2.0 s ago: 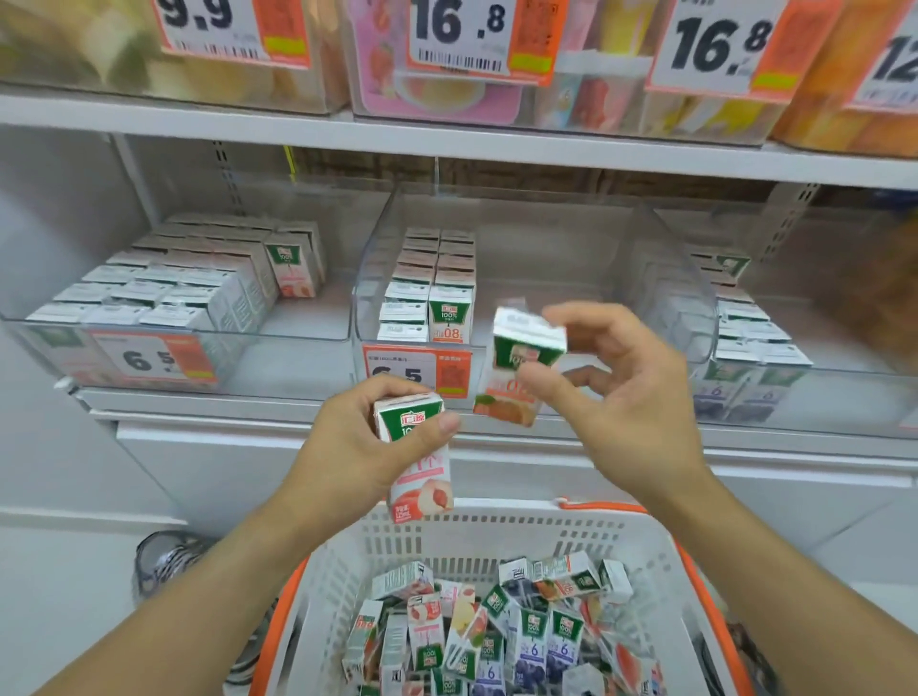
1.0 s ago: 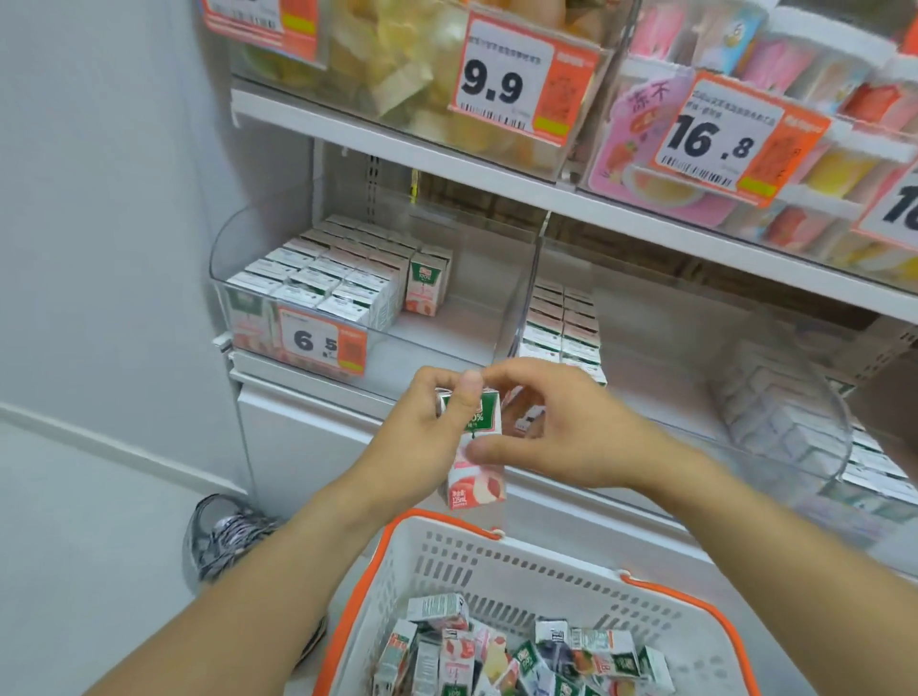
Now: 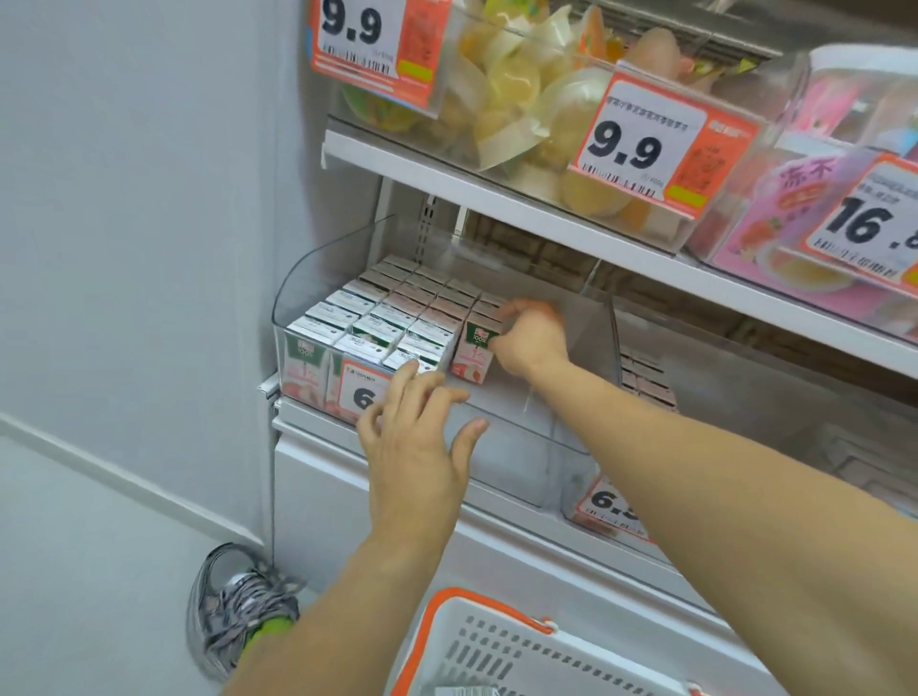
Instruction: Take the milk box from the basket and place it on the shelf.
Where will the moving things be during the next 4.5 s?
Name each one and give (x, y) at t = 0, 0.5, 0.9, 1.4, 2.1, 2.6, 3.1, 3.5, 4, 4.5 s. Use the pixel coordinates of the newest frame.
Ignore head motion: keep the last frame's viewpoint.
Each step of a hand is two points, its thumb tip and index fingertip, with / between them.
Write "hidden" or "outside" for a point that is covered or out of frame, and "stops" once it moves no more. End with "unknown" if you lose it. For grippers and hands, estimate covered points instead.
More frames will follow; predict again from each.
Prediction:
pink peach juice carton: outside outside outside outside outside (636, 635) (659, 632) (647, 580) (624, 540) (608, 518)
orange juice carton: outside outside outside outside outside outside (764, 687) (853, 485) (736, 458) (674, 476)
left hand: (480, 422)/(465, 401) (519, 695)/outside outside outside outside outside/(640, 646) outside/(688, 663) (705, 586)/(655, 565) (694, 549)/(612, 531) (646, 523)/(592, 506)
right hand: (499, 335)/(496, 316) outside outside outside outside outside/(710, 682) (753, 666)/(721, 636) (900, 483)/(875, 459) (716, 450)/(739, 418) (688, 468)/(703, 507)

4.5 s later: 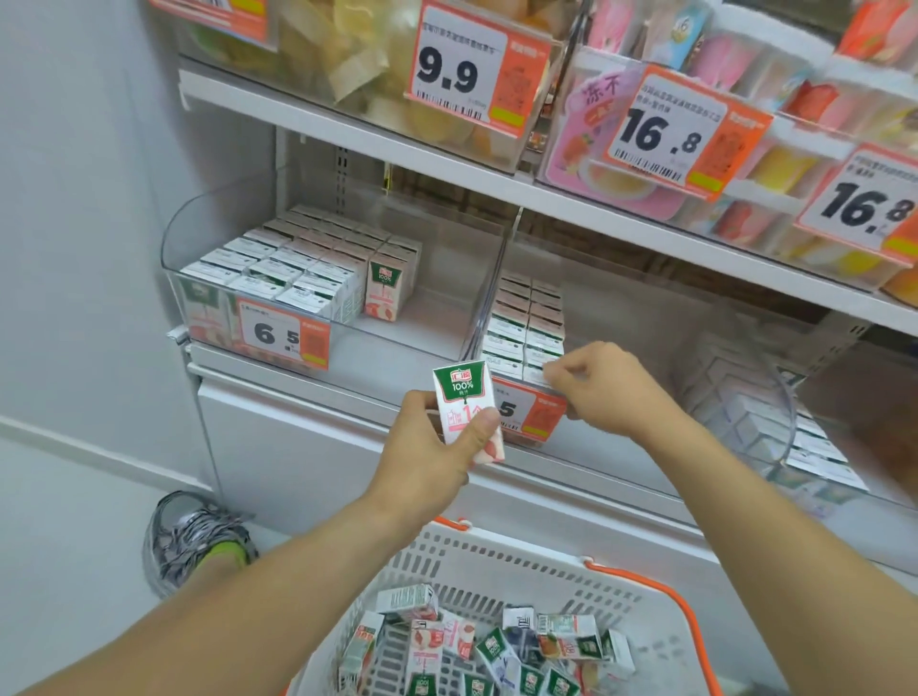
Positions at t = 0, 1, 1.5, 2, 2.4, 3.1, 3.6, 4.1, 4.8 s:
pink peach juice carton: (468, 409) (376, 280) (374, 299) stops
pink peach juice carton: (423, 657) (423, 657) (423, 657) (423, 657) (423, 657) (420, 667) (466, 646) (668, 504) (699, 405)
purple grape juice carton: (559, 686) (559, 686) (559, 686) (559, 686) hidden hidden (590, 653) (857, 572) (828, 401)
left hand: (494, 407)/(460, 404) (343, 338)/(310, 285) (336, 330)/(318, 310) (449, 596)/(445, 608) (421, 659)/(428, 626) (431, 672)/(429, 637) (478, 647)/(462, 645) (686, 551)/(679, 520) (753, 411)/(715, 388)
right hand: (550, 368)/(565, 401) (375, 270)/(395, 249) (387, 274)/(384, 256) (524, 622)/(524, 625) outside/(524, 638) outside/(537, 663) (576, 658)/(582, 614) (872, 581)/(871, 539) (823, 392)/(842, 385)

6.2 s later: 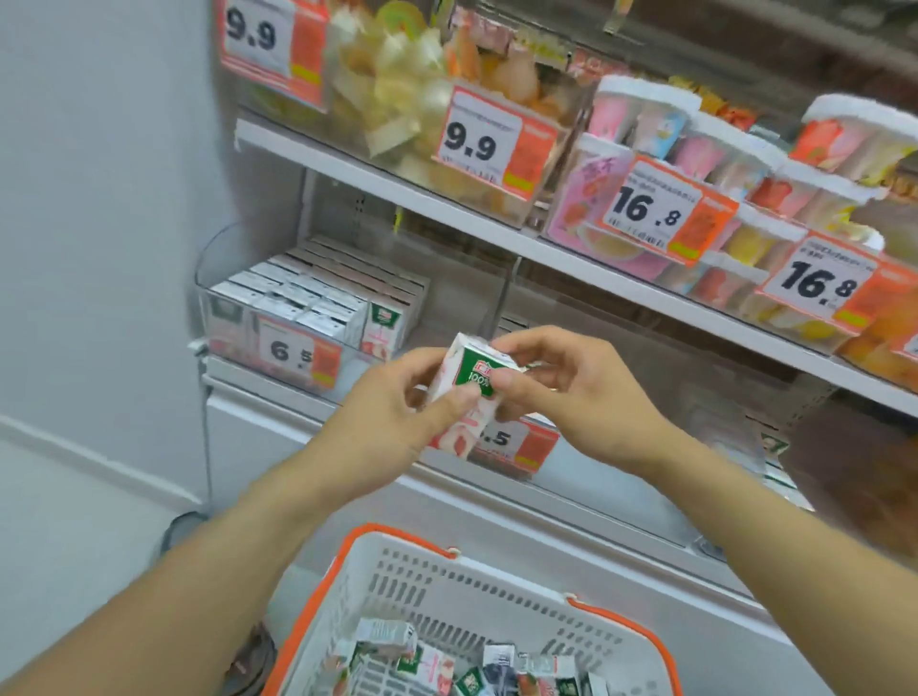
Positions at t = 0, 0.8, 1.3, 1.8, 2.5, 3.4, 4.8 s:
pink peach juice carton: (468, 395) (379, 339) (368, 342) stops
purple grape juice carton: outside outside outside outside outside (623, 647) (637, 616)
purple grape juice carton: outside outside outside outside outside (552, 592) (622, 573)
left hand: (477, 391)/(481, 356) (361, 358)/(342, 334) (452, 547)/(448, 541) outside outside (569, 566)/(560, 553) (644, 654)/(642, 585)
right hand: (493, 375)/(492, 355) (386, 323)/(399, 315) (488, 595)/(490, 595) outside outside (629, 650)/(619, 598) (662, 617)/(629, 562)

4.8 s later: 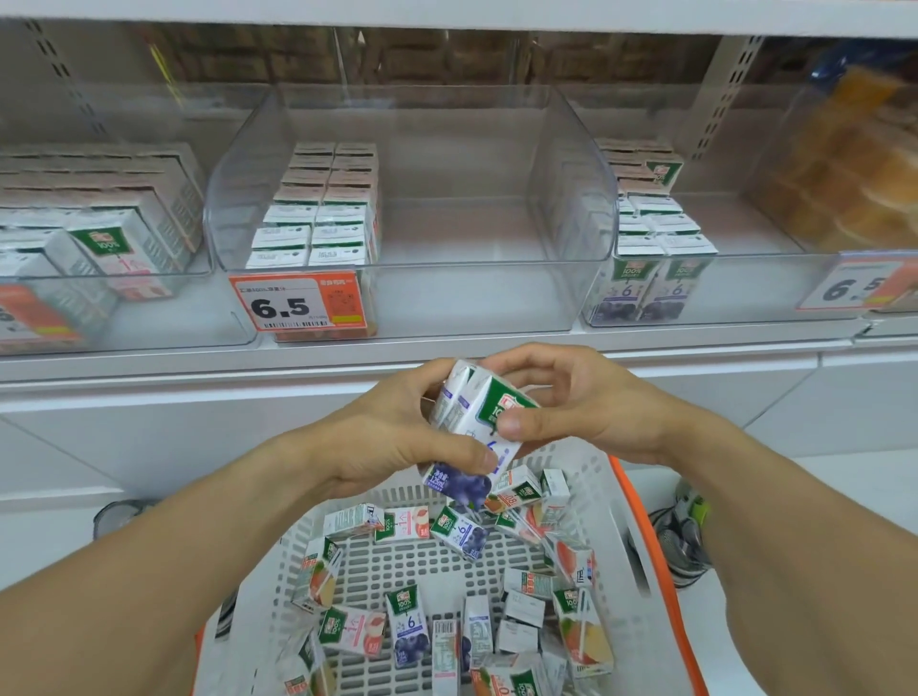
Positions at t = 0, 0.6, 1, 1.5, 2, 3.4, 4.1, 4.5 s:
purple grape juice carton: (485, 435) (612, 393) (818, 191) (706, 178) (685, 189) hidden hidden hidden
purple grape juice carton: (453, 399) (590, 350) (816, 148) (697, 158) (677, 167) hidden hidden hidden
orange juice carton: (512, 489) (512, 489) (512, 489) (512, 489) (512, 489) (512, 489) (520, 513) (574, 484)
left hand: (490, 472)/(498, 397) (615, 382)/(599, 329) (562, 271)/(558, 231) (551, 276)/(546, 265) (554, 275)/(547, 268) (403, 559)/(406, 546) (475, 524)/(462, 503) (471, 498)/(466, 514)
right hand: (501, 428)/(478, 380) (613, 384)/(600, 343) (839, 182)/(862, 154) (705, 197)/(701, 179) (676, 219)/(668, 163) (545, 513)/(536, 487) (530, 522)/(528, 492) (568, 493)/(566, 455)

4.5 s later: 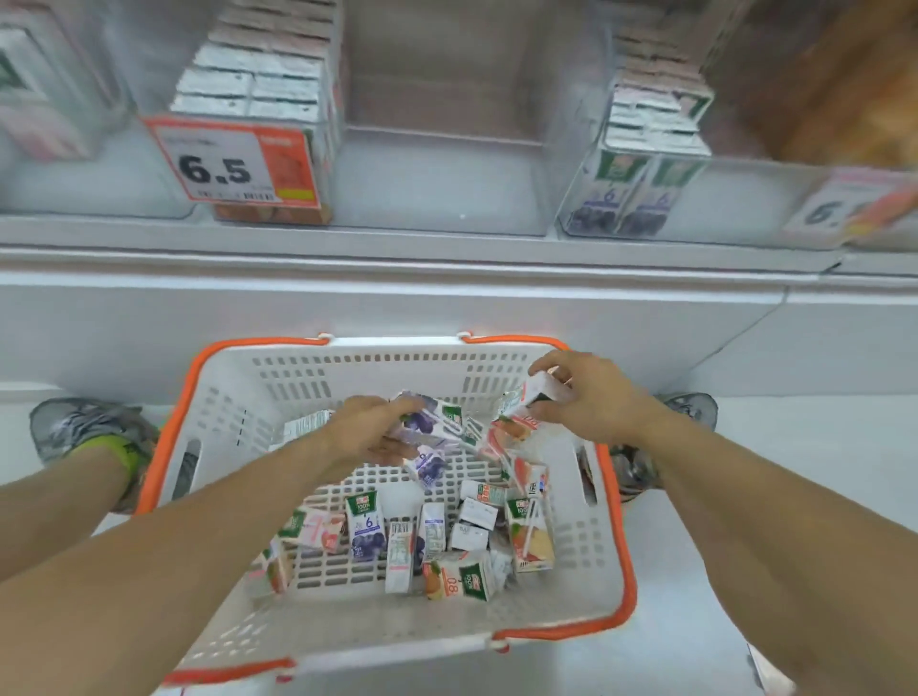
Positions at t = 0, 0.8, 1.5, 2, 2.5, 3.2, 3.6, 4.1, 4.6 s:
purple grape juice carton: (430, 422) (390, 270) (152, 72) (192, 73) (337, 44) (775, 73) (696, 128) stops
orange juice carton: (532, 397) (494, 249) (382, 22) (375, 51) (367, 56) stops
left hand: (429, 406)/(423, 423) (373, 216)/(440, 268) (190, 31)/(174, 44) (242, 59)/(197, 40) (406, 89)/outside (555, 161)/(567, 142) (560, 157)/(566, 143) (589, 168)/(591, 164) (455, 453)/(457, 463)
right hand: (526, 405)/(528, 370) (486, 247)/(503, 219) (378, 17)/outside (385, 42)/(391, 20) outside/(388, 10) (782, 85)/(818, 20) (700, 125)/(715, 92) (769, 111)/(764, 94) (541, 460)/(536, 457)

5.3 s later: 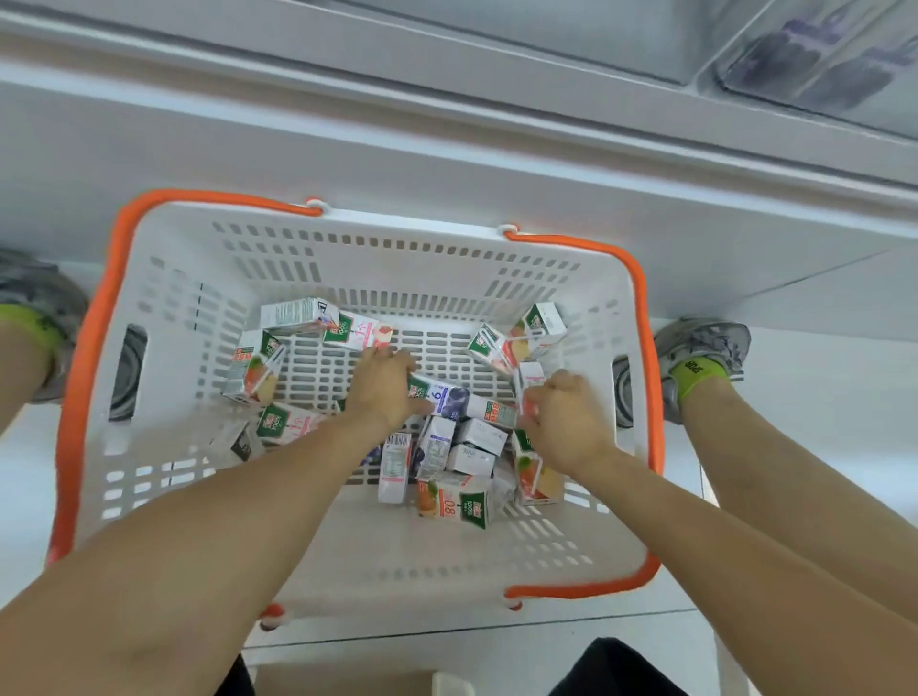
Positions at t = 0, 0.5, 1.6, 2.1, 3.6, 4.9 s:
purple grape juice carton: (436, 396) (420, 391) (416, 391) (551, 383) hidden hidden
pink peach juice carton: (528, 387) (505, 392) (496, 395) (702, 328) hidden hidden
left hand: (435, 404)/(410, 366) (425, 387)/(413, 362) (429, 361)/(404, 356) (600, 322)/(540, 322) outside outside
right hand: (529, 412)/(530, 419) (498, 406)/(509, 381) (495, 425)/(516, 385) (655, 343)/(650, 307) outside outside

